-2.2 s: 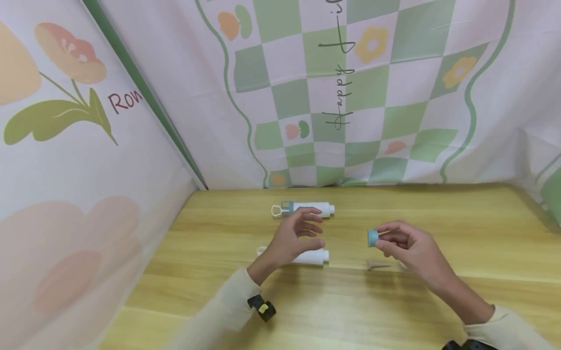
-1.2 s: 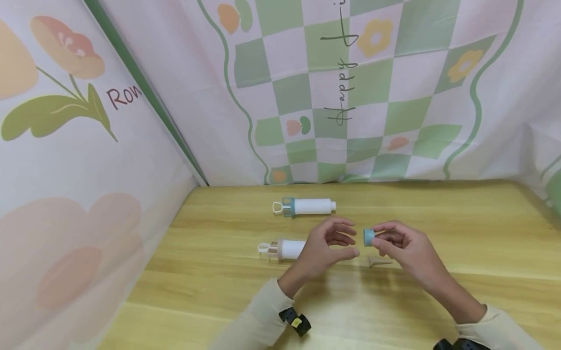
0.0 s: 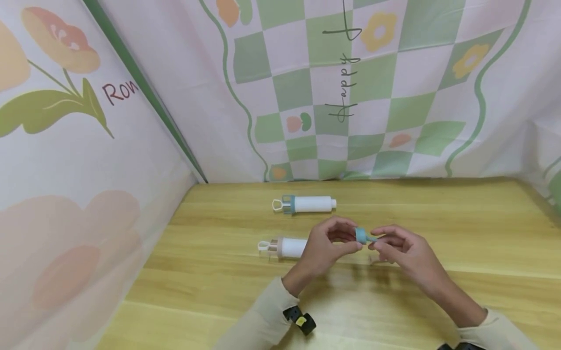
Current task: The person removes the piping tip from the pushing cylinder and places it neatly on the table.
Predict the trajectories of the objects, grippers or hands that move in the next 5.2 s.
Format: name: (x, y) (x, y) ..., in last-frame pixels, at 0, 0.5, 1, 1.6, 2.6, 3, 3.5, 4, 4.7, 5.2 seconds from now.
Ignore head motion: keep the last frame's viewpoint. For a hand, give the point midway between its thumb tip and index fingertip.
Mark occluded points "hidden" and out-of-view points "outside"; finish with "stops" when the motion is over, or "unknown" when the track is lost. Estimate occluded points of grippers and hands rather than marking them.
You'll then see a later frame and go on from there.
teal screw ring: (360, 235) (357, 236) (359, 238) (362, 242) (358, 238) (359, 239) (359, 241) (360, 241) (363, 241) (378, 234)
teal piping tip: (371, 239) (370, 240) (371, 240) (369, 241) (352, 237) (352, 238) (351, 240) (351, 239) (353, 240) (359, 235)
right hand: (387, 238) (388, 240) (390, 240) (385, 240) (381, 238) (379, 235) (374, 237) (375, 237) (379, 237) (393, 231)

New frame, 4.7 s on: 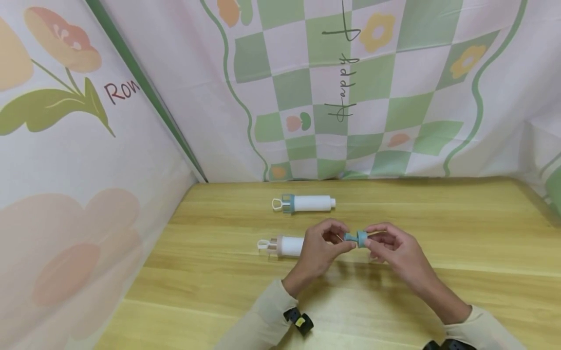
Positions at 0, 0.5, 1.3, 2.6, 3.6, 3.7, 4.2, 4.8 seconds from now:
teal screw ring: (362, 239) (376, 232) (401, 215) (405, 200) (401, 205) stops
teal piping tip: (352, 238) (358, 233) (371, 209) (381, 193) (384, 204) stops
left hand: (362, 238) (364, 235) (378, 214) (386, 197) (385, 207) stops
right hand: (377, 235) (391, 229) (415, 212) (415, 201) (409, 204) (409, 204) (408, 204) (414, 205)

